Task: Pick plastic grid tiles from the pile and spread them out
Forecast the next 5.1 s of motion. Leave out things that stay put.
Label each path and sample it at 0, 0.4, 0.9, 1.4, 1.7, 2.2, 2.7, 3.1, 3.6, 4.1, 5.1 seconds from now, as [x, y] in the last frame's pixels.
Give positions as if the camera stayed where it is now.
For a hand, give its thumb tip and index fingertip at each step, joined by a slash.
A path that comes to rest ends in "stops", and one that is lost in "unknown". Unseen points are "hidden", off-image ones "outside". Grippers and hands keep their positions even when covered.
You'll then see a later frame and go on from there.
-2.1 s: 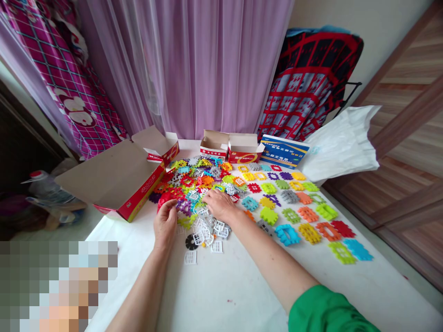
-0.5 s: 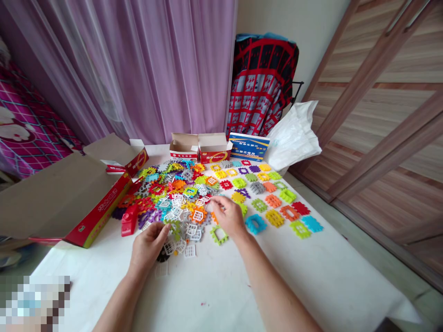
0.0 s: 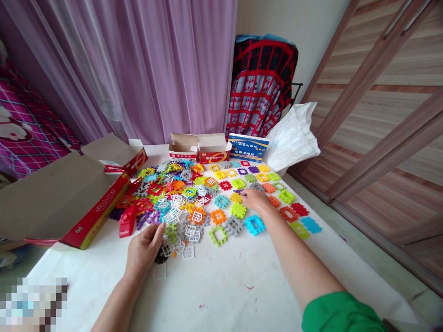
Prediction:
solid orange gear-edged tile: [211, 183] [211, 183] [211, 183] [211, 183] [211, 182] [196, 197] [178, 232] [181, 228] [182, 227] [186, 224] [194, 218]
left hand: [166, 225]/[161, 239] [164, 226]/[161, 238] [162, 225]/[160, 237] [159, 224]/[158, 236] [159, 224]/[157, 238] [164, 226]/[165, 231] [174, 227]/[170, 239] [174, 226]/[175, 232] [176, 229]/[175, 227] [173, 227]/[174, 222] [152, 219]/[155, 221]
right hand: [244, 197]/[240, 197] [240, 195]/[238, 196] [237, 198]/[233, 199] [214, 184]/[214, 181] [209, 183]/[212, 183] [199, 199]/[196, 199] [184, 237]/[183, 219] [185, 239]/[187, 220] [183, 240]/[189, 219] [186, 237]/[192, 219] [194, 230]/[201, 217]

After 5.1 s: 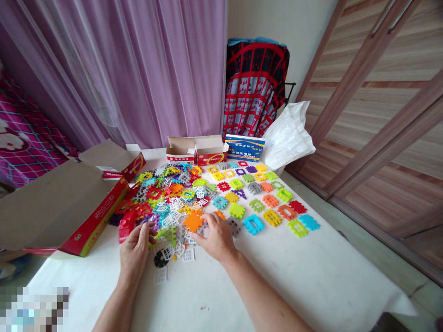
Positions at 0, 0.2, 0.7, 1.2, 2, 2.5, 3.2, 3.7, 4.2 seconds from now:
solid orange gear-edged tile: [193, 220] [187, 228] [187, 227] [191, 223] [241, 196] [269, 182] [271, 181] [277, 212] [274, 220]
left hand: [151, 223]/[155, 225] [152, 223]/[156, 226] [154, 224]/[154, 239] [146, 224]/[153, 234] stops
right hand: [193, 232]/[200, 219] [187, 241]/[194, 225] [187, 241]/[194, 224] [191, 234]/[197, 220] [243, 203]/[248, 194] [272, 185]/[275, 180] [271, 186]/[274, 182] [276, 220]/[282, 213] [275, 231]/[280, 222]

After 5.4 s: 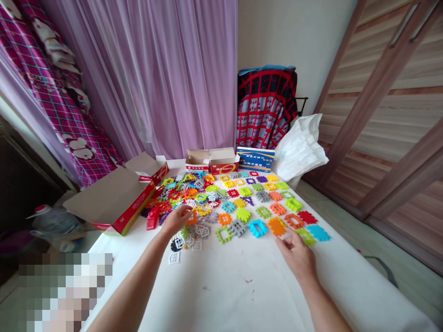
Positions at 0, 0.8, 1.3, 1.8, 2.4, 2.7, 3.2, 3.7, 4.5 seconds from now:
solid orange gear-edged tile: [277, 227] [205, 219] stops
orange square grid tile: [192, 218] [188, 224] [206, 230] [242, 215] [254, 213] [237, 212] [225, 216] stops
left hand: [190, 212]/[190, 208] [188, 220]/[188, 219] [206, 222]/[201, 226] [193, 216]/[190, 213] [181, 218]/[179, 216] [180, 217]/[180, 217] [179, 216]/[179, 215] stops
right hand: [276, 235]/[282, 230] [210, 224]/[210, 211] [208, 238]/[208, 218] [243, 223]/[245, 209] [256, 219]/[259, 209] [240, 220]/[240, 209] [229, 223]/[227, 211] [233, 214]/[233, 217] [209, 223]/[205, 215]

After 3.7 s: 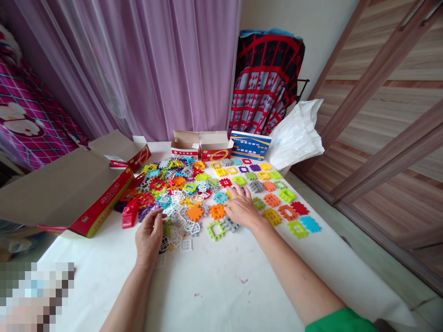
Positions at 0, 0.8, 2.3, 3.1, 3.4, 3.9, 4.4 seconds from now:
solid orange gear-edged tile: [195, 213] [194, 213] [211, 170] stops
right hand: [226, 208]/[225, 210] [199, 218]/[194, 209] [211, 174]/[211, 168] [213, 174]/[209, 176] [212, 177]/[208, 179] [214, 178]/[210, 180] [202, 220]/[204, 210]

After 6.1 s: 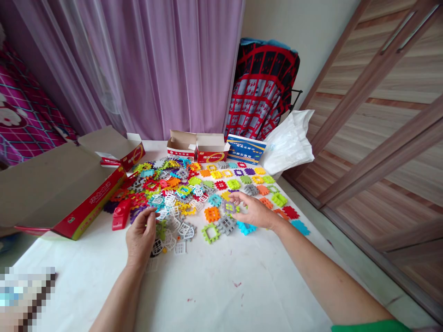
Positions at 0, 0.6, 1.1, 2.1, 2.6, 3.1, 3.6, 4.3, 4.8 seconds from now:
light gray grid tile: [231, 207] [203, 215] [195, 212] [203, 215] [205, 228] [192, 231] [187, 231] stops
left hand: [155, 212]/[156, 209] [183, 236]/[186, 230] [184, 239]/[190, 230] [170, 231]/[176, 224] [194, 227]/[192, 226] [195, 230]/[191, 235] [187, 232]/[186, 232] [183, 231]/[181, 230] [183, 231]/[182, 230]
right hand: [235, 216]/[227, 199] [205, 223]/[204, 212] [194, 218]/[196, 209] [201, 221]/[206, 210] [206, 239]/[208, 217] [238, 236]/[236, 222] [239, 229]/[225, 216] [232, 230]/[214, 218] [233, 229]/[218, 208]

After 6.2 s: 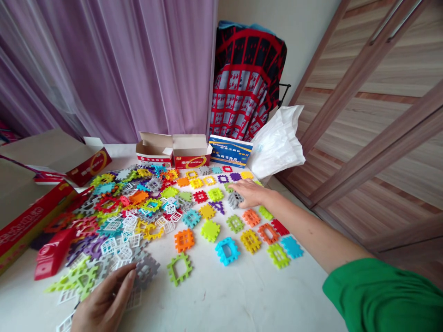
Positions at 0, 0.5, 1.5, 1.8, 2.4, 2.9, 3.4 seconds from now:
gray square grid tile stack: [235, 198] [240, 195] [237, 204] [241, 208] [245, 213] [243, 211] [249, 208]
right hand: [241, 206]/[228, 188] [245, 203]/[235, 184] [238, 216]/[245, 201] [242, 211]/[251, 201] [243, 222]/[251, 207] [243, 220]/[248, 207] [246, 216]/[252, 204]

